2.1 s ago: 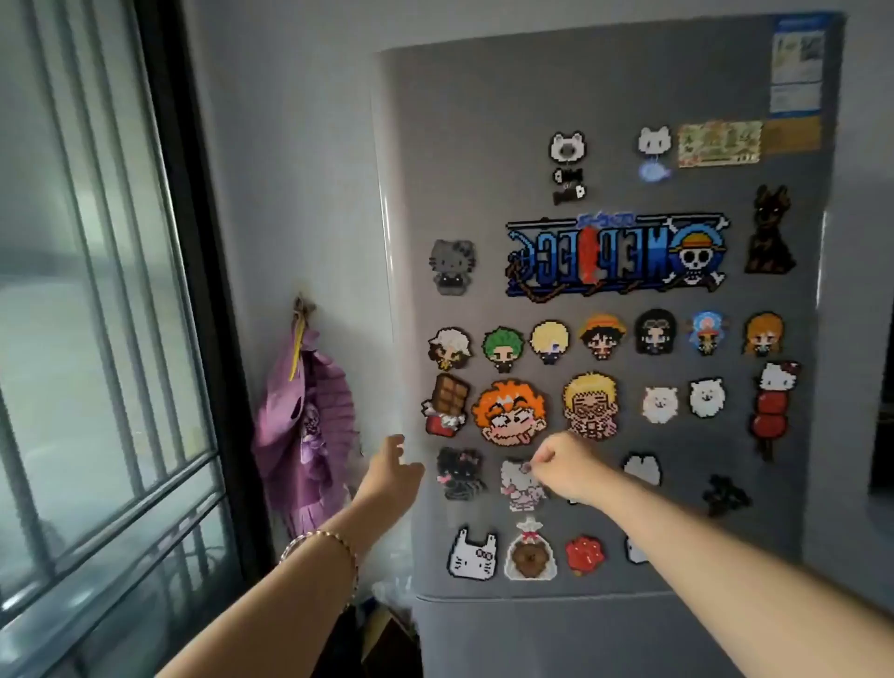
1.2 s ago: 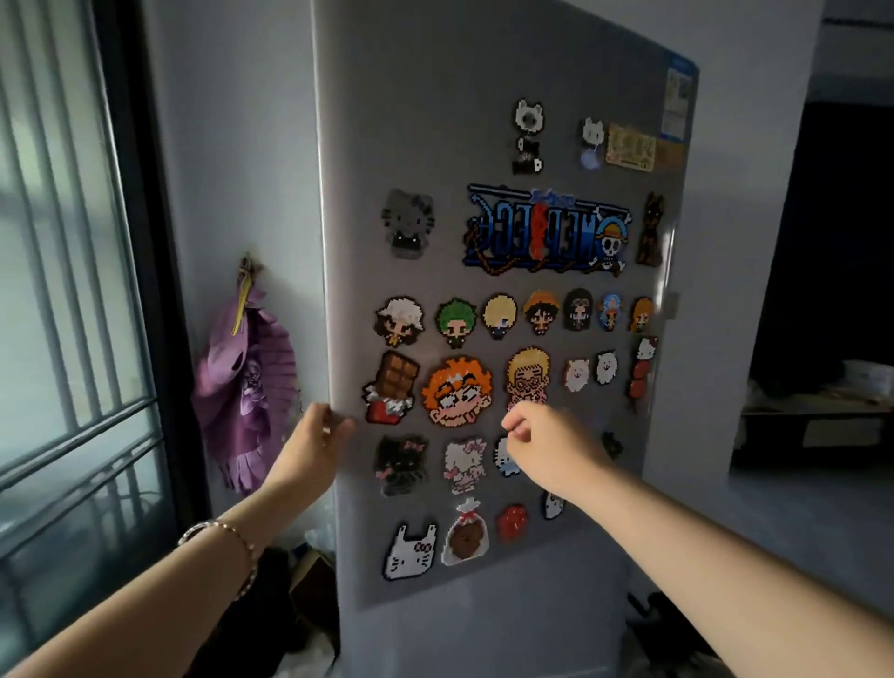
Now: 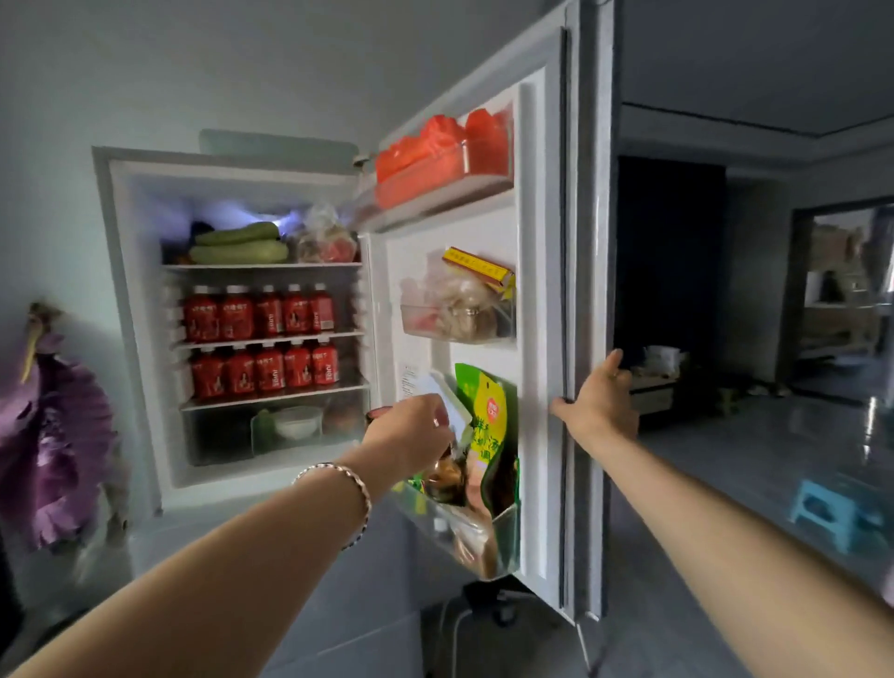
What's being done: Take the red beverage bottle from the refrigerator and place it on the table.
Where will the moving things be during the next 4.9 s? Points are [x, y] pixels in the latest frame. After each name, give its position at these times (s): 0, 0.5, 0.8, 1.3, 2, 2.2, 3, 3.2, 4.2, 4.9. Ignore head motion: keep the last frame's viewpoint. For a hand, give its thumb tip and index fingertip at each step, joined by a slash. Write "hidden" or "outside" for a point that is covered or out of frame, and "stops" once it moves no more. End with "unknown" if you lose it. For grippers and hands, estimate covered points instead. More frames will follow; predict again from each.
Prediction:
gray refrigerator door with magnets: [482, 328] [504, 323] [504, 323] [504, 323] hidden hidden hidden hidden hidden hidden
red juice bottle: [203, 316] [203, 316] [203, 316] [203, 316] [208, 324] [221, 319] [211, 310] [207, 314] [126, 408] hidden
red juice bottle: [237, 315] [237, 315] [237, 315] [237, 315] [238, 315] [255, 308] [265, 313] [267, 311] [186, 381] outside
red juice bottle: [321, 309] [321, 309] [321, 309] [321, 309] [321, 309] [321, 309] [324, 313] [324, 313] [238, 380] outside
left hand: [439, 421]/[448, 421] [391, 415]/[393, 420] [287, 405]/[290, 409] [221, 332]/[224, 330] [226, 287]/[219, 284] [246, 289]/[247, 282] [269, 303]/[251, 301] [271, 308]/[253, 307] [201, 346]/[174, 351] unknown
right hand: [556, 397]/[620, 346] [471, 417]/[462, 395] [352, 400]/[355, 405] [283, 342]/[286, 344] [220, 321]/[245, 298] [241, 320]/[259, 295] [304, 292]/[308, 274] [309, 288]/[316, 280] [215, 345]/[225, 350] outside

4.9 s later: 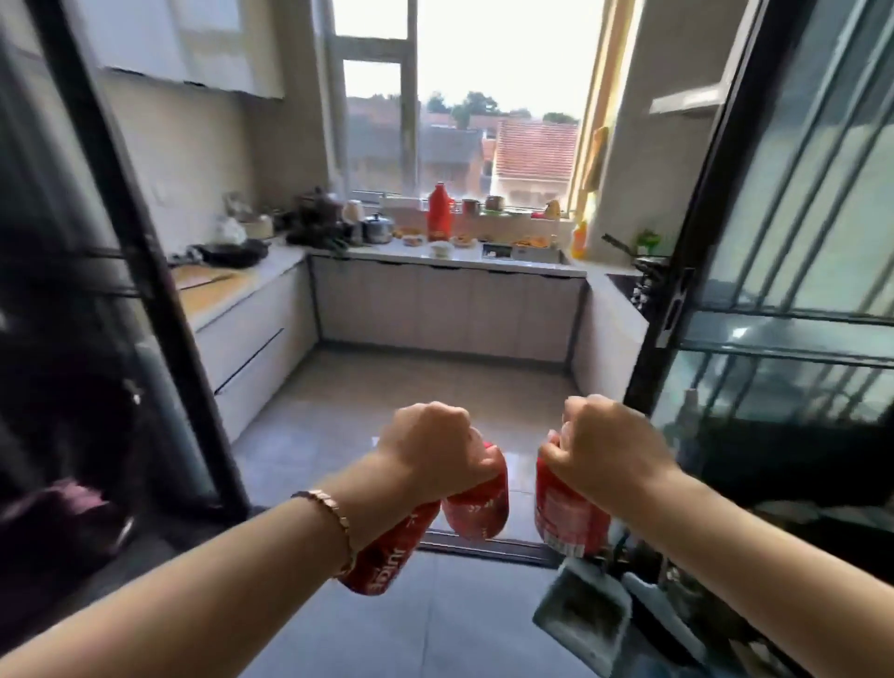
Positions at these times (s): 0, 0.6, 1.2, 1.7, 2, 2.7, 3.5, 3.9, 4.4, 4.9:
red juice bottle: [391, 542] hidden outside outside outside outside outside outside outside hidden
red juice bottle: [476, 496] outside outside outside outside outside outside outside outside hidden
red juice bottle: [570, 500] outside outside outside outside outside outside outside outside hidden
left hand: [499, 437]/[462, 431] outside outside outside outside outside outside outside outside outside
right hand: [545, 417]/[565, 414] outside outside outside outside outside outside outside outside outside

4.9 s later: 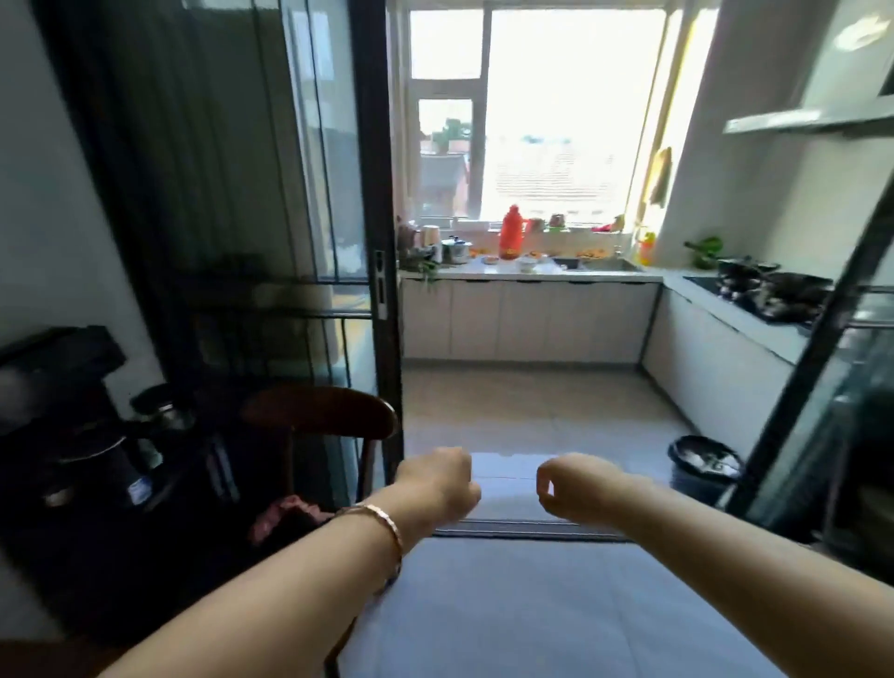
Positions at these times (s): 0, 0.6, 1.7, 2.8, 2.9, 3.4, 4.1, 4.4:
left hand: [473, 477]/[464, 474] outside outside outside outside outside outside outside
right hand: [548, 489]/[545, 492] outside outside outside outside outside outside outside

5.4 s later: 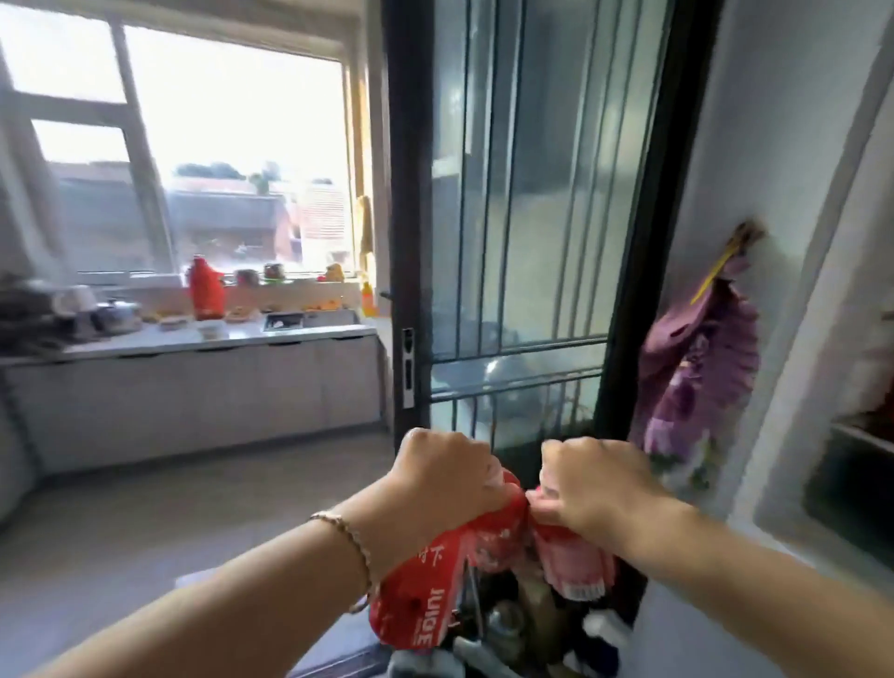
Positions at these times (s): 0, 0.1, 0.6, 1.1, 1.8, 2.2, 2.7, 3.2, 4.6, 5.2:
red juice bottle: [419, 584] [288, 668] hidden hidden hidden hidden hidden hidden hidden hidden
red juice bottle: [497, 521] [377, 567] hidden hidden hidden hidden hidden hidden hidden hidden
red juice bottle: [570, 548] [453, 588] hidden hidden hidden hidden hidden hidden hidden hidden
left hand: [522, 472]/[484, 471] [396, 518]/[361, 514] unknown
right hand: [514, 474]/[539, 452] [389, 524]/[418, 492] unknown

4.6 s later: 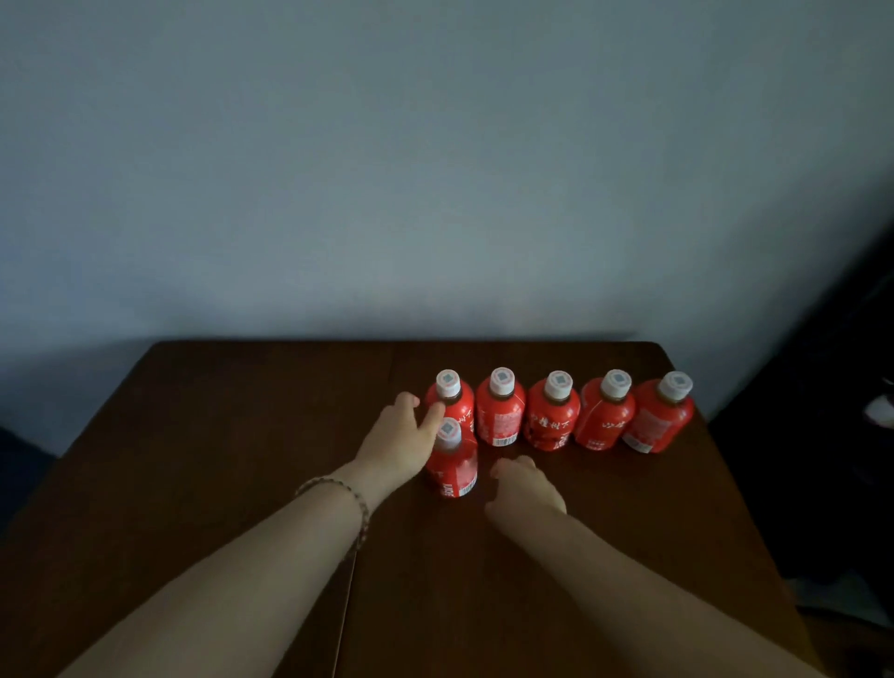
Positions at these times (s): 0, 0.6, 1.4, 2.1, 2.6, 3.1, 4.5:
left hand: [441, 398]/[423, 406] outside unknown
right hand: [490, 499]/[494, 463] outside unknown

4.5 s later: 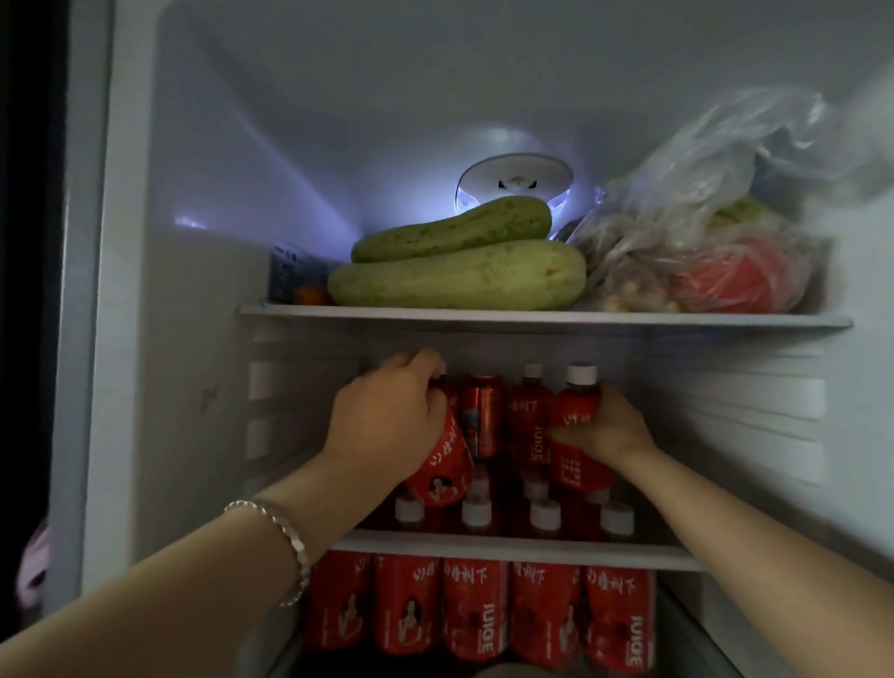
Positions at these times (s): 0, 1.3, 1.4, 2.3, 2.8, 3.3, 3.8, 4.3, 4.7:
red juice bottle: [439, 454] [419, 477] [414, 476] [313, 549] hidden hidden hidden hidden hidden
red juice bottle: [580, 431] [505, 396] [498, 394] [453, 416] hidden hidden hidden hidden hidden
red juice bottle: [531, 421] [538, 424] [542, 427] [592, 478] hidden hidden hidden hidden hidden
left hand: [440, 368]/[441, 344] [496, 389]/[441, 389] [483, 394]/[434, 391] [469, 367]/[408, 351] unknown
right hand: [545, 436]/[573, 400] [515, 381]/[518, 356] [516, 379]/[524, 363] [582, 475]/[607, 461] unknown

